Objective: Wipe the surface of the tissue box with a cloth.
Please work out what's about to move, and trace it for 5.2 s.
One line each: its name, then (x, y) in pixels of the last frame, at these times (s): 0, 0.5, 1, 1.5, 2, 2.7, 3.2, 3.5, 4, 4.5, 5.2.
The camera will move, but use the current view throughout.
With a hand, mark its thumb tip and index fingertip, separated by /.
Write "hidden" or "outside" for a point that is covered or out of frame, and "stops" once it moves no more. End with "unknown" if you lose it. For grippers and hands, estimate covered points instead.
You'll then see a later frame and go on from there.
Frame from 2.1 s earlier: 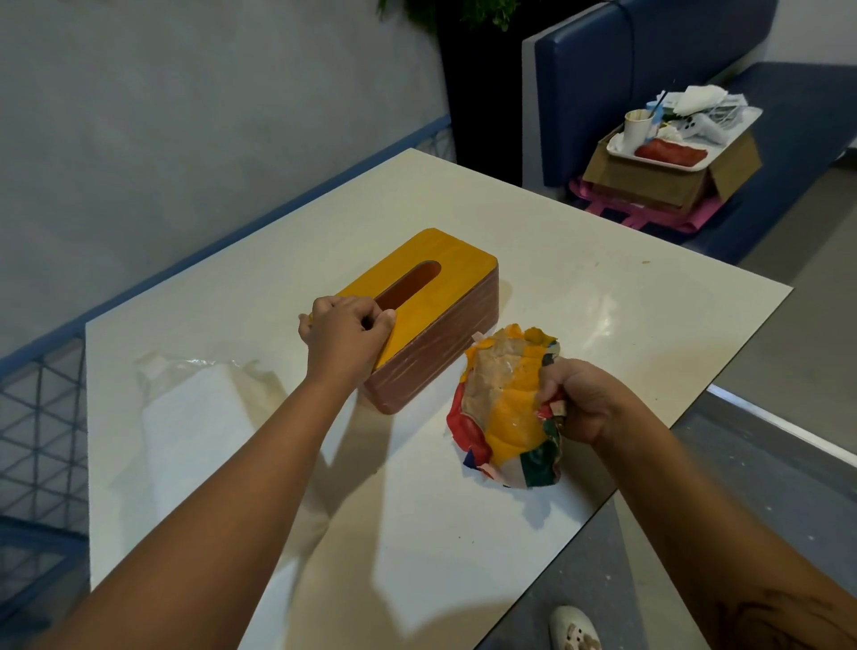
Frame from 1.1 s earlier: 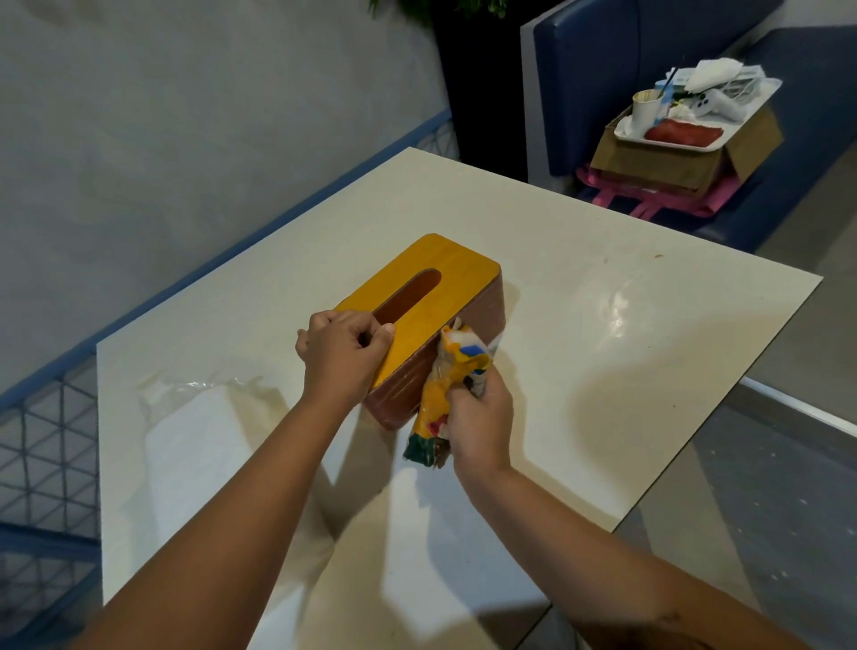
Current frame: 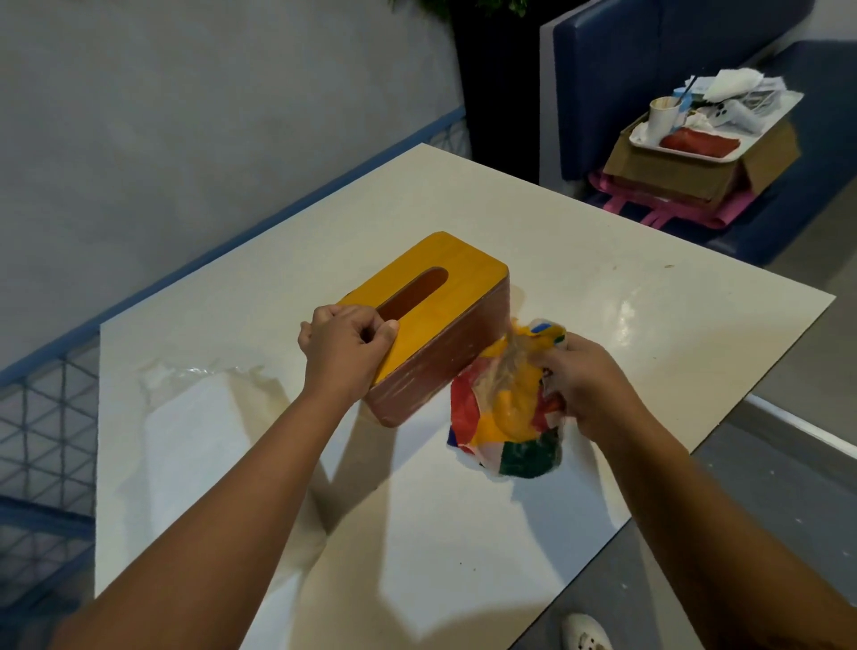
colorful patterned cloth: (506, 402) (485, 369) (413, 419) (522, 382) (499, 362) (487, 355) (497, 340) (450, 364) (448, 418) (444, 373) (499, 401)
right hand: (527, 357)/(518, 357) (495, 340)/(495, 330) (408, 408)/(402, 394) (537, 345)/(535, 337) (523, 335)/(531, 330) (503, 330)/(489, 321) (496, 323)/(501, 294) (447, 369)/(434, 331) (445, 399)/(438, 365) (434, 367)/(434, 339) (505, 390)/(499, 392)

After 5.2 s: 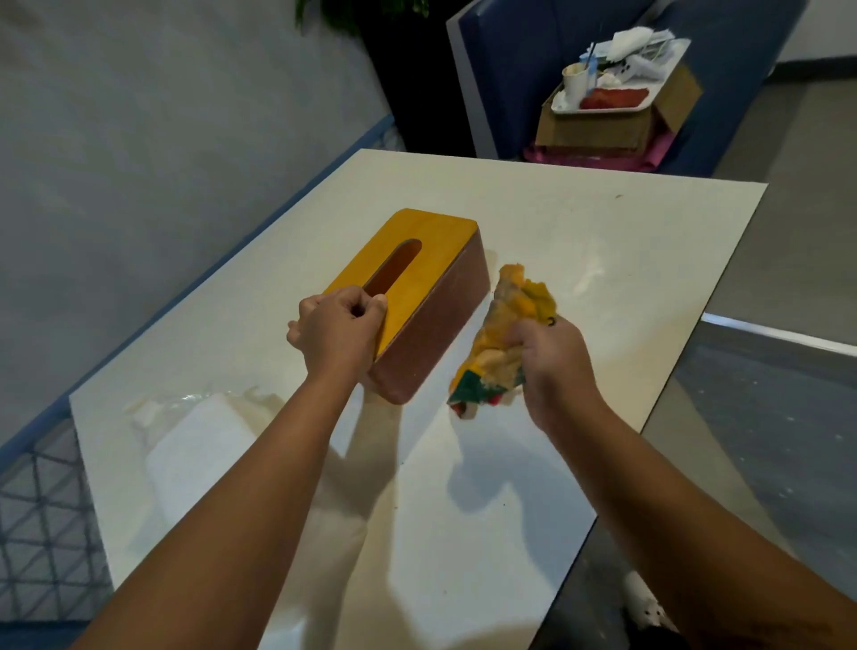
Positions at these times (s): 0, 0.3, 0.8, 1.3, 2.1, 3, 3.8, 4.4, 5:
colorful patterned cloth: (501, 340) (455, 342) (395, 407) (407, 379) (466, 320) (483, 381) (510, 391) (515, 416) (481, 292)
right hand: (503, 330)/(499, 330) (445, 325)/(443, 312) (402, 398)/(401, 369) (416, 374)/(417, 346) (467, 317)/(457, 279) (502, 353)/(475, 347) (489, 323)/(498, 344) (493, 390)/(498, 358) (490, 282)/(475, 253)

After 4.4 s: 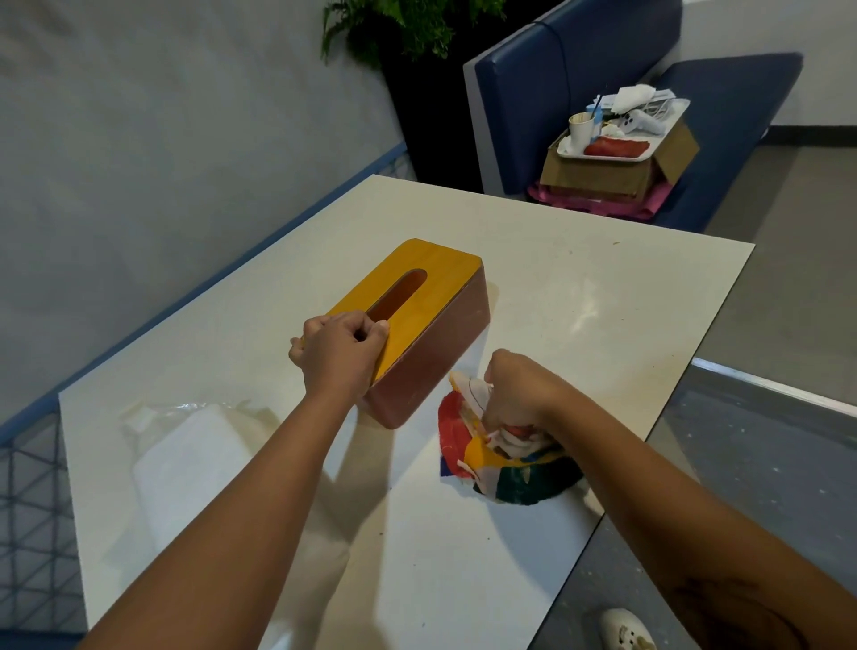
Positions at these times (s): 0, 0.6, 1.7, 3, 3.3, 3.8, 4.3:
colorful patterned cloth: (505, 449) (480, 324) (495, 316) (404, 361) (390, 437) (452, 314) (397, 393)
right hand: (485, 421)/(492, 390) (490, 316)/(477, 286) (499, 302)/(484, 284) (405, 380)/(398, 334) (388, 429)/(361, 397) (466, 333)/(446, 290) (428, 406)/(399, 374)

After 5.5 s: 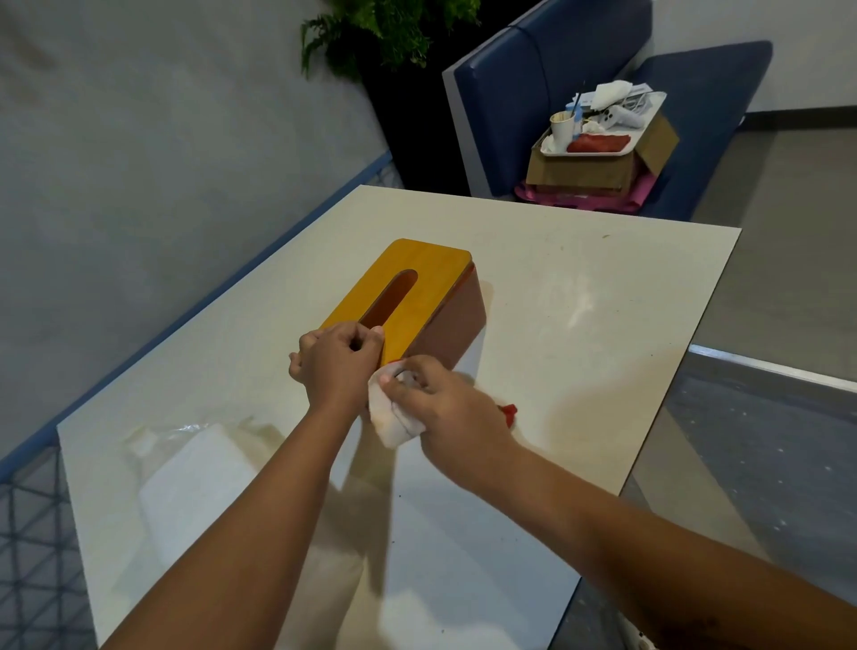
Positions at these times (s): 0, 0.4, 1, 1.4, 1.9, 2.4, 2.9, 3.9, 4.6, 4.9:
colorful patterned cloth: (396, 409) (433, 354) (461, 344) (387, 454) (427, 392) (489, 322) (442, 288) (563, 319) (783, 201) (702, 198)
left hand: (372, 322)/(375, 348) (374, 321)/(376, 346) (376, 322)/(376, 348) (375, 323)/(377, 349) (375, 323)/(377, 348) (375, 323)/(376, 348) (377, 322)/(376, 347) (579, 303)/(529, 274) (664, 218)/(669, 208) (597, 223)/(609, 222)
right hand: (422, 419)/(386, 382) (464, 381)/(433, 336) (473, 340)/(468, 292) (406, 420)/(398, 389) (440, 379)/(428, 358) (501, 302)/(487, 297) (463, 286)/(463, 280) (582, 316)/(536, 300) (702, 210)/(681, 212) (643, 204)/(626, 203)

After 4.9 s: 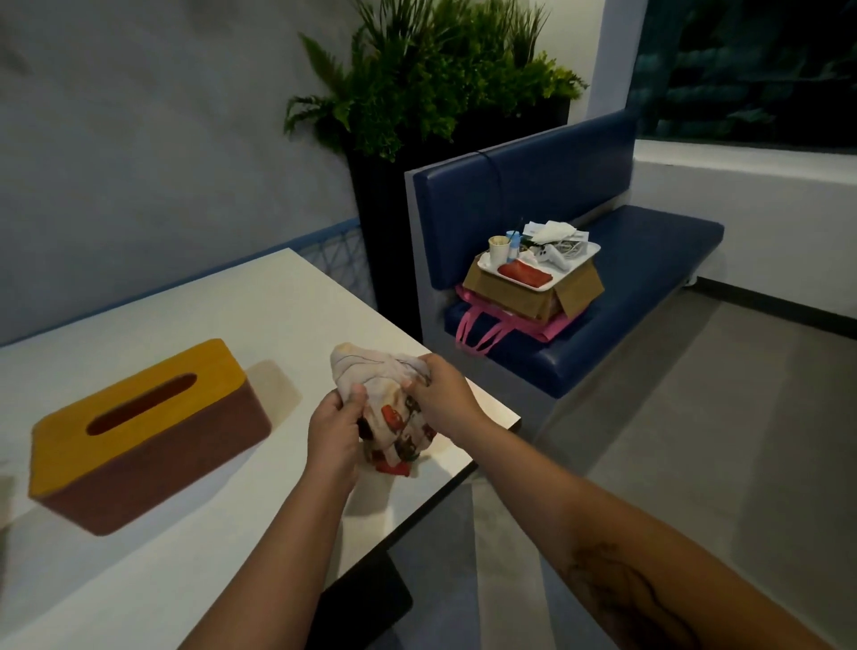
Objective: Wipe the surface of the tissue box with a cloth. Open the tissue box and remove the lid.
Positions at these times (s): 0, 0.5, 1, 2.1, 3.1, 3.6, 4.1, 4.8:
colorful patterned cloth: (383, 407) (375, 413) (373, 422) (368, 399) stops
yellow slotted tissue box lid: (141, 406) (141, 406) (141, 406) (155, 407) (163, 366) (310, 297) (336, 342) (335, 351)
left hand: (360, 382)/(373, 384) (338, 390)/(337, 362) (350, 382)/(354, 379) (1, 451)/(15, 428) (7, 375)/(11, 366) (258, 302)/(250, 294) (317, 337)/(324, 358) (285, 287)/(278, 287)
right hand: (409, 376)/(407, 368) (384, 385)/(387, 358) (381, 432)/(374, 409) (80, 436)/(80, 411) (62, 397)/(63, 373) (275, 308)/(252, 302) (327, 359)/(326, 360) (285, 300)/(272, 294)

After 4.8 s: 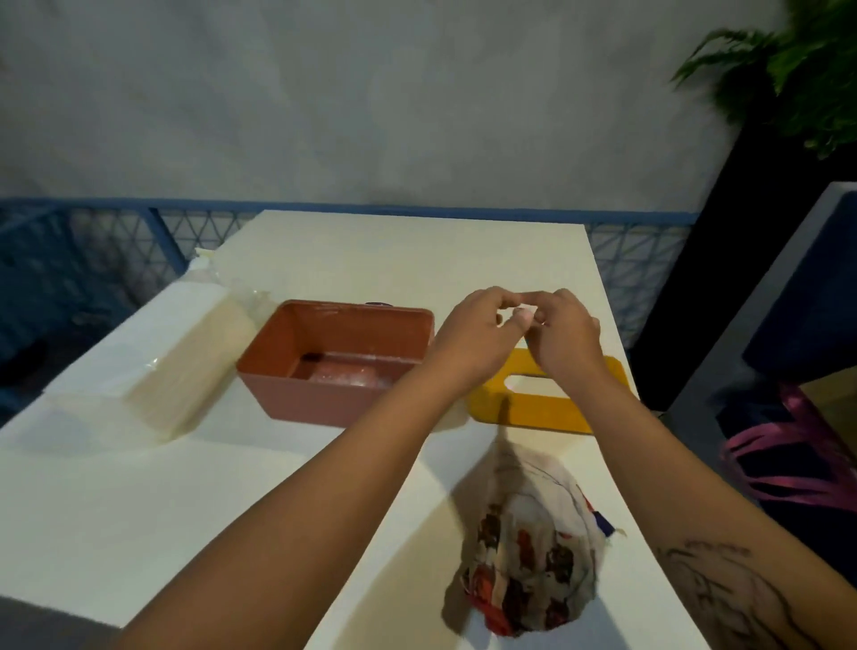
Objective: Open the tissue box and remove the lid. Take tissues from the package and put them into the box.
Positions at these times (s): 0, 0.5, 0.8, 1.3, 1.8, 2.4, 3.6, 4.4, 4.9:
clear plastic pack of white tissues: (154, 359) (154, 359) (154, 359) (162, 354) (134, 320) (85, 278) (76, 297) (70, 298) (27, 277)
left hand: (528, 304)/(522, 295) (274, 241)/(287, 248) (168, 250)/(183, 253) (168, 303)/(147, 297) (151, 283)/(151, 283) (129, 314)/(89, 244) (131, 352)/(78, 261) (121, 351)/(73, 260) (106, 329)/(60, 257)
right hand: (524, 310)/(516, 292) (300, 265)/(302, 255) (179, 258)/(203, 249) (205, 288)/(257, 297) (166, 258)/(204, 252) (151, 296)/(125, 248) (129, 231)/(110, 241) (84, 248)/(101, 240) (52, 229)/(61, 229)

